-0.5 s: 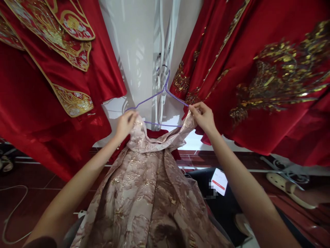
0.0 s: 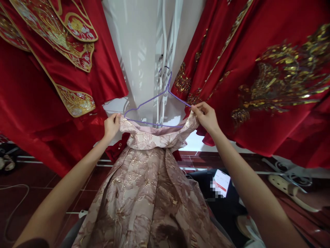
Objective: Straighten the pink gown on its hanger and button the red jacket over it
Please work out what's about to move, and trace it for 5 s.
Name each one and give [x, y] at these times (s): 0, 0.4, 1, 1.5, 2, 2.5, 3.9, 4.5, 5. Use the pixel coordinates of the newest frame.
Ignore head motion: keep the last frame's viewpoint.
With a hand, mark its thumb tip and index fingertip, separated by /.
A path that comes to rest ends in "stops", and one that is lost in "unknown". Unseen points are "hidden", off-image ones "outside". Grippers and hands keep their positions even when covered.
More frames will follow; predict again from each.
short red jacket with clasps: [119, 148] [119, 148] [118, 148] [121, 126] [136, 129] [134, 125] [164, 120] [160, 118] [162, 123]
left hand: [120, 115]/[121, 119] [134, 104]/[136, 109] [123, 138]/[123, 139] [128, 97]/[127, 99] [149, 107]/[146, 105] [143, 111]/[137, 113] [147, 116]/[145, 115] [145, 122]/[143, 119] [165, 131]/[163, 125]

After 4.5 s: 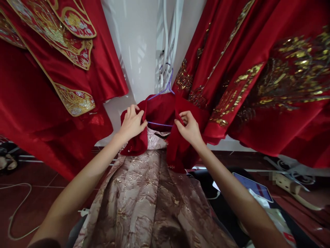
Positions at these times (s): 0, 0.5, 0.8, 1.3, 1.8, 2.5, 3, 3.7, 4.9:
short red jacket with clasps: [162, 117] [163, 122] [164, 124] [163, 124] [164, 125] [164, 126] [164, 129] stops
left hand: [146, 121]/[143, 118] [166, 130]/[165, 124] [162, 131]/[159, 126] [161, 134]/[163, 131] [164, 132]/[162, 133] [162, 132]/[165, 130] [160, 139]/[167, 140] [157, 153]/[160, 152] [141, 137]/[139, 133]
right hand: [175, 121]/[179, 118] [168, 124]/[169, 121] [170, 131]/[169, 126] [168, 131]/[167, 127] [167, 132]/[166, 122] [167, 141]/[171, 127] [175, 145]/[171, 140] [158, 154]/[157, 144] [145, 135]/[145, 133]

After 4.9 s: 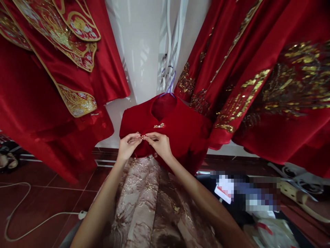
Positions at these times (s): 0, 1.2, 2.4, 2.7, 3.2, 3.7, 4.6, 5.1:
left hand: [142, 140]/[140, 136] [142, 157]/[134, 151] [146, 162]/[143, 157] [144, 162]/[140, 160] [148, 163]/[146, 160] [148, 163]/[146, 159] [149, 165]/[148, 161] [146, 165]/[144, 160]
right hand: [146, 138]/[146, 136] [160, 155]/[159, 152] [157, 163]/[158, 160] [153, 165]/[154, 161] [153, 157]/[152, 155] [151, 160]/[150, 157] [153, 161]/[151, 158] [152, 166]/[151, 158]

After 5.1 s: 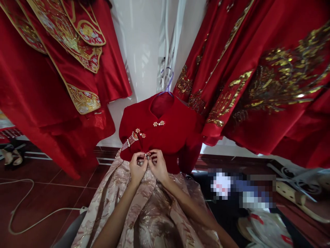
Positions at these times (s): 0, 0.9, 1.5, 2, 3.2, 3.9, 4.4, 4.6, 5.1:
short red jacket with clasps: [160, 132] [162, 135] [161, 135] [161, 134] [162, 138] [163, 138] [170, 136] [166, 115] [163, 114]
left hand: [146, 159]/[144, 155] [150, 162]/[149, 156] [148, 162]/[147, 158] [149, 163]/[147, 158] [152, 132]/[151, 136] [159, 126]/[161, 126] [142, 113]/[144, 104] [135, 105]/[137, 101] [124, 107]/[123, 106]
right hand: [151, 160]/[150, 153] [153, 161]/[153, 156] [153, 161]/[153, 155] [152, 163]/[152, 154] [157, 167]/[158, 162] [164, 147]/[166, 145] [156, 110]/[169, 112] [169, 116]/[178, 115] [186, 108]/[194, 116]

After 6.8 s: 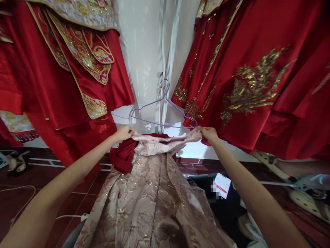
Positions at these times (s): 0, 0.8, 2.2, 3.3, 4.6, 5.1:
pink brocade gown: [152, 188] [152, 198] [152, 187] [151, 188] [152, 180] [152, 189]
short red jacket with clasps: [124, 155] [124, 155] [124, 155] [122, 153] [144, 130] [141, 127]
left hand: [135, 132]/[134, 135] [160, 138]/[159, 138] [126, 121]/[127, 120] [121, 143]/[118, 143] [166, 98]/[166, 96] [150, 109]/[149, 112]
right hand: [198, 126]/[197, 130] [200, 124]/[199, 128] [188, 110]/[190, 112] [186, 111]/[188, 113] [186, 111]/[187, 115] [171, 109]/[174, 111]

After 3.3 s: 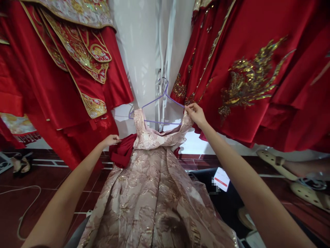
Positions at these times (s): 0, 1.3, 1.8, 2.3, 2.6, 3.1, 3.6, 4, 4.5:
pink brocade gown: [152, 182] [152, 174] [152, 182] stops
short red jacket with clasps: [123, 151] [144, 128] [141, 124] [155, 116] [161, 115] [160, 117] [161, 118] [161, 125] [161, 127]
left hand: [122, 141]/[119, 141] [164, 94]/[165, 93] [150, 106]/[148, 109] [146, 109]/[145, 111] [149, 112]/[148, 113] [149, 113]/[147, 113] [151, 119]/[149, 116] [161, 128]/[162, 125] [159, 129]/[157, 128]
right hand: [186, 107]/[188, 109] [185, 107]/[187, 111] [170, 106]/[173, 108] [178, 109]/[183, 107] [196, 107]/[200, 106] [161, 116]/[165, 115] [170, 122]/[174, 117] [166, 122]/[166, 120] [162, 127]/[161, 123]

